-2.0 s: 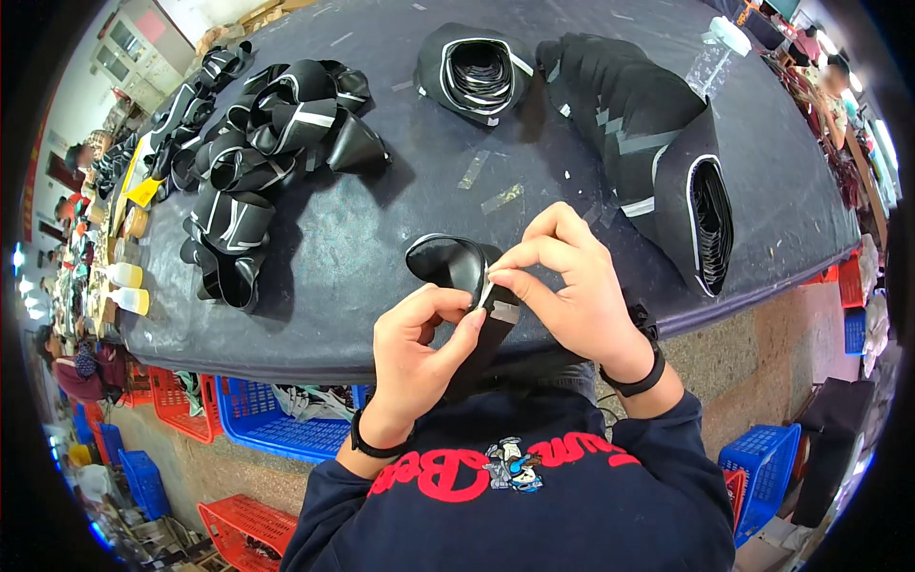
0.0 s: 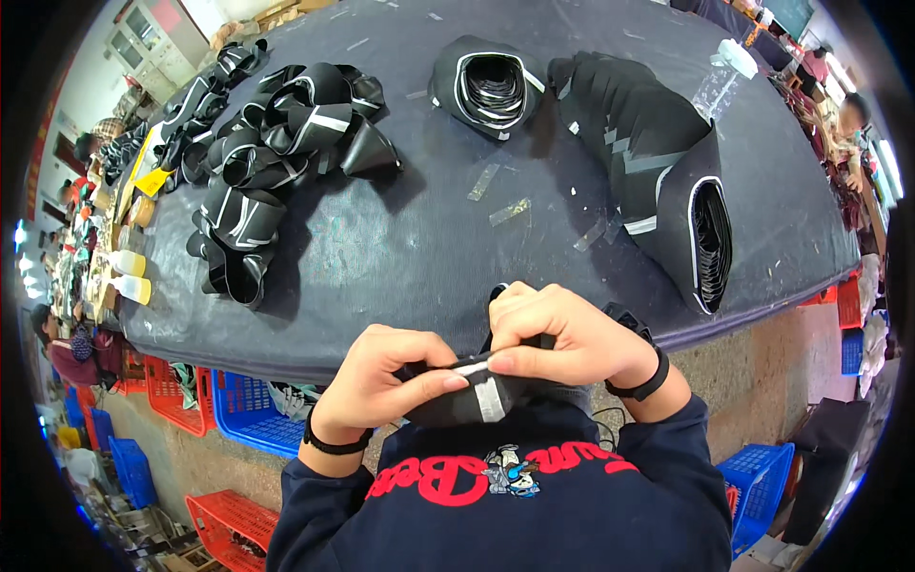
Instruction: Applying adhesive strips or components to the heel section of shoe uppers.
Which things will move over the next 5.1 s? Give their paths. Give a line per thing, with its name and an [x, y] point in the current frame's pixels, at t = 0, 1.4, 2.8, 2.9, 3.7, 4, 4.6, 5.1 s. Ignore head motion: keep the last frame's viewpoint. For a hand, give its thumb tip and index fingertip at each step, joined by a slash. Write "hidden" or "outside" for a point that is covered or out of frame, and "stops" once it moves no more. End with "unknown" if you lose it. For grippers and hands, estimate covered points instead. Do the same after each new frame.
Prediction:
black shoe upper with white tape: [479, 386] [503, 67] [489, 80] [485, 81] hidden hidden hidden hidden
black shoe upper with white tape: [370, 150] [370, 150] [370, 150] [370, 150] [367, 149] [330, 113] [505, 303] [538, 390]
left hand: [462, 378]/[451, 375] [506, 105]/[502, 103] [503, 76]/[493, 69] [503, 77]/[495, 70] [365, 218]/[347, 196] [335, 181]/[330, 180] [441, 329]/[475, 302] [488, 334]/[465, 302]
right hand: [492, 371]/[503, 368] [526, 320]/[530, 290] [525, 323]/[532, 295] [526, 324]/[533, 296] [532, 319]/[537, 294] [534, 319]/[538, 294] [519, 375]/[532, 320] [545, 319]/[515, 317]

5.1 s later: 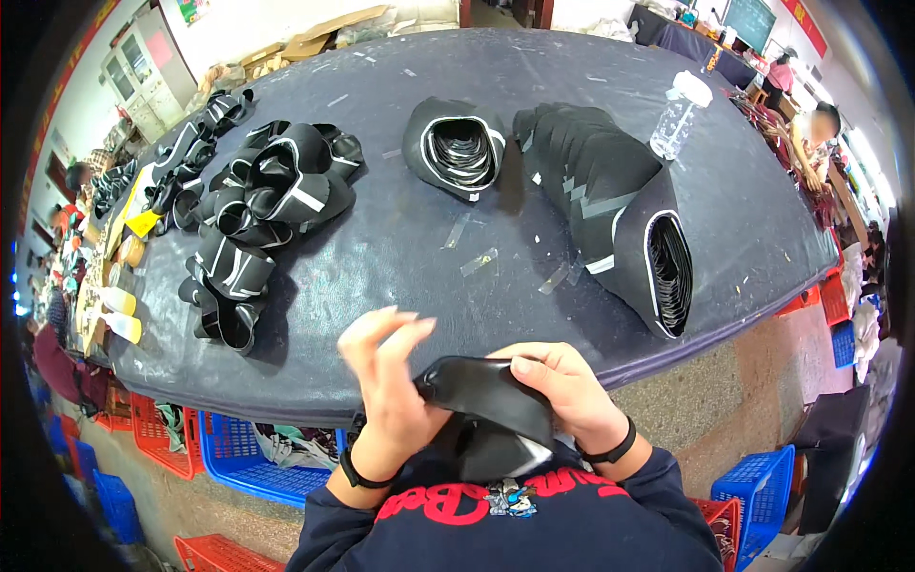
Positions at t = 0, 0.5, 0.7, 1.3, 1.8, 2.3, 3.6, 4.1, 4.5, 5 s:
black shoe upper with white tape: [493, 412] [484, 403] [497, 436] [473, 421] [467, 427] [463, 377] [472, 342] [482, 339] [440, 323] [484, 280]
left hand: [459, 374]/[435, 346] [470, 378]/[458, 367] [434, 434]/[431, 418] [446, 391]/[421, 419] [452, 393]/[424, 418] [380, 406]/[394, 375] [407, 417]/[425, 388] [426, 411]/[444, 383] [422, 370]/[425, 350] [490, 351]/[488, 309]
right hand: [509, 358]/[483, 359] [510, 377]/[502, 367] [511, 420]/[510, 430] unknown

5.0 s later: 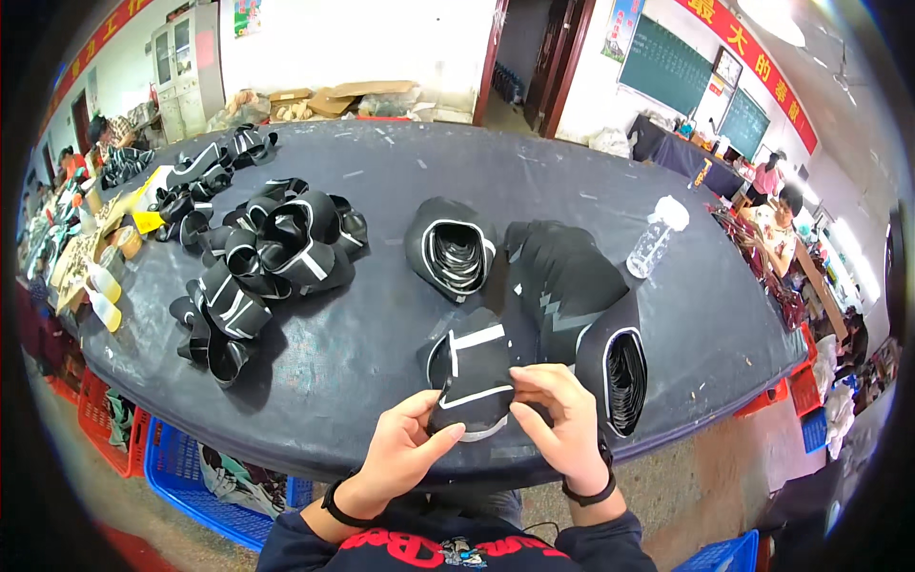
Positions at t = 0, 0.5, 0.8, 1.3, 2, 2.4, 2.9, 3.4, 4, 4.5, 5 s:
black shoe upper with white tape: [472, 375] [459, 388] [461, 388] [442, 357] [433, 356] [446, 365] [443, 364] [435, 364] [432, 365] [441, 408] [435, 409]
left hand: [461, 430]/[464, 397] [470, 446]/[471, 427] [478, 441]/[473, 433] [443, 398]/[465, 402] [406, 378]/[438, 369] [443, 402]/[446, 431] [447, 417]/[455, 429] [437, 413]/[456, 424] [438, 411]/[422, 440] [454, 444]/[427, 381] [441, 431]/[419, 380]
right hand: [516, 403]/[517, 381] [510, 433]/[498, 412] [505, 430]/[503, 418] [480, 442]/[477, 440] [448, 476]/[450, 471] [472, 445]/[480, 434] [474, 446]/[493, 423] [452, 443]/[464, 436] [466, 446]/[473, 438] [490, 427]/[485, 410] [482, 445]/[477, 432]

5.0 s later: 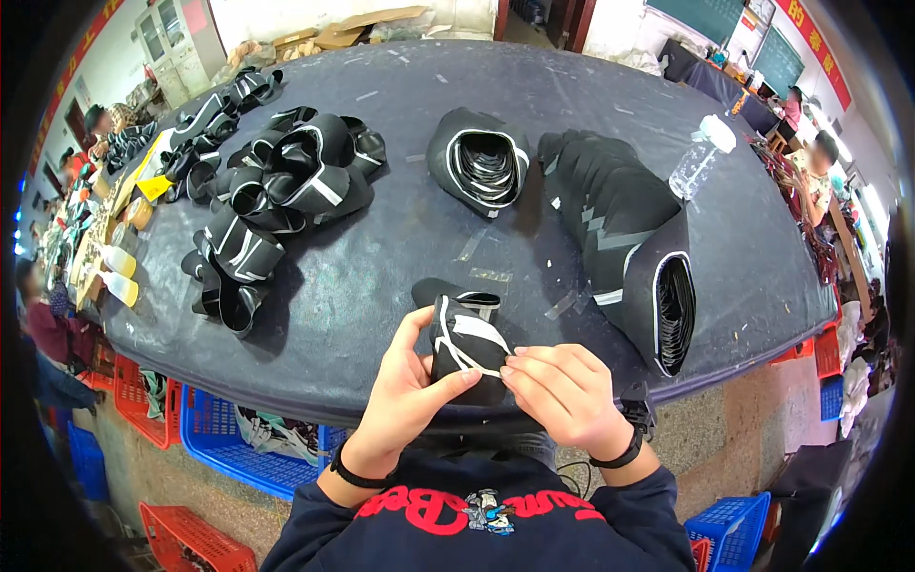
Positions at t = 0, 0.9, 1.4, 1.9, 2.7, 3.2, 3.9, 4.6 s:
black shoe upper with white tape: [466, 343] [471, 338] [461, 332] [460, 322] [459, 323] [457, 317] [453, 310] [451, 312]
left hand: [473, 370]/[447, 309] [497, 398]/[512, 364] [487, 378]/[484, 374] [487, 373]/[490, 359] [472, 362]/[467, 360] [459, 348]/[456, 349] [466, 332]/[456, 329] [469, 332]/[463, 326]
right hand: [520, 385]/[515, 370] [551, 330]/[561, 324] [527, 361]/[542, 345] [494, 409]/[503, 404] [495, 370]/[507, 364] [481, 393]/[489, 391] [481, 388]/[480, 376] [497, 392]/[489, 379]

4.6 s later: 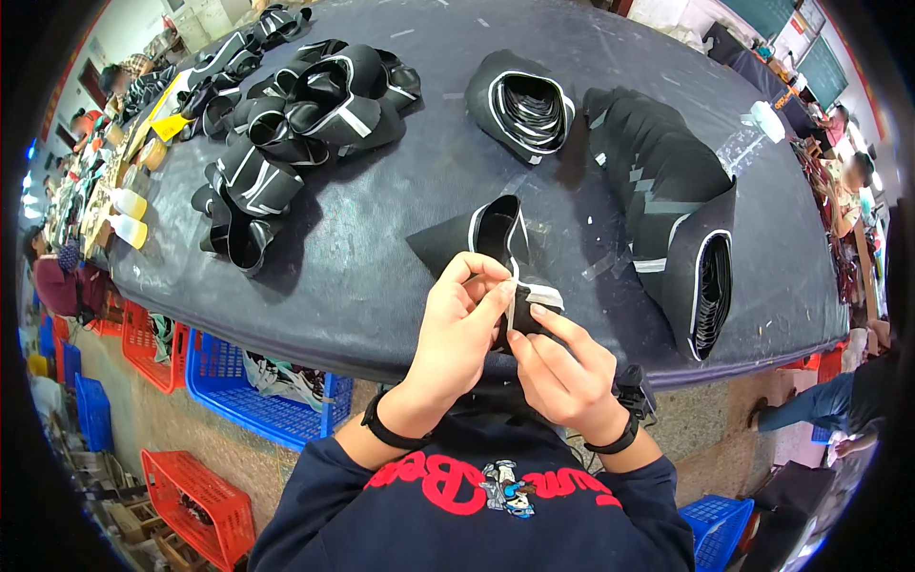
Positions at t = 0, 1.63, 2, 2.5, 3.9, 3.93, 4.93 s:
black shoe upper with white tape: [486, 257] [496, 283] [499, 292] [499, 321] [502, 345] [509, 340] [526, 91]
left hand: [505, 282]/[498, 274] [503, 363]/[500, 347] [502, 376]/[496, 359] [476, 398]/[469, 381] [456, 448]/[456, 429] [450, 440]/[451, 417] [527, 191]/[550, 155]
right hand: [528, 353]/[521, 337] [531, 327]/[530, 320] [524, 337]/[530, 335] [524, 336]/[531, 307] [516, 401]/[525, 389] [529, 378]/[530, 359] [517, 323]/[538, 291]

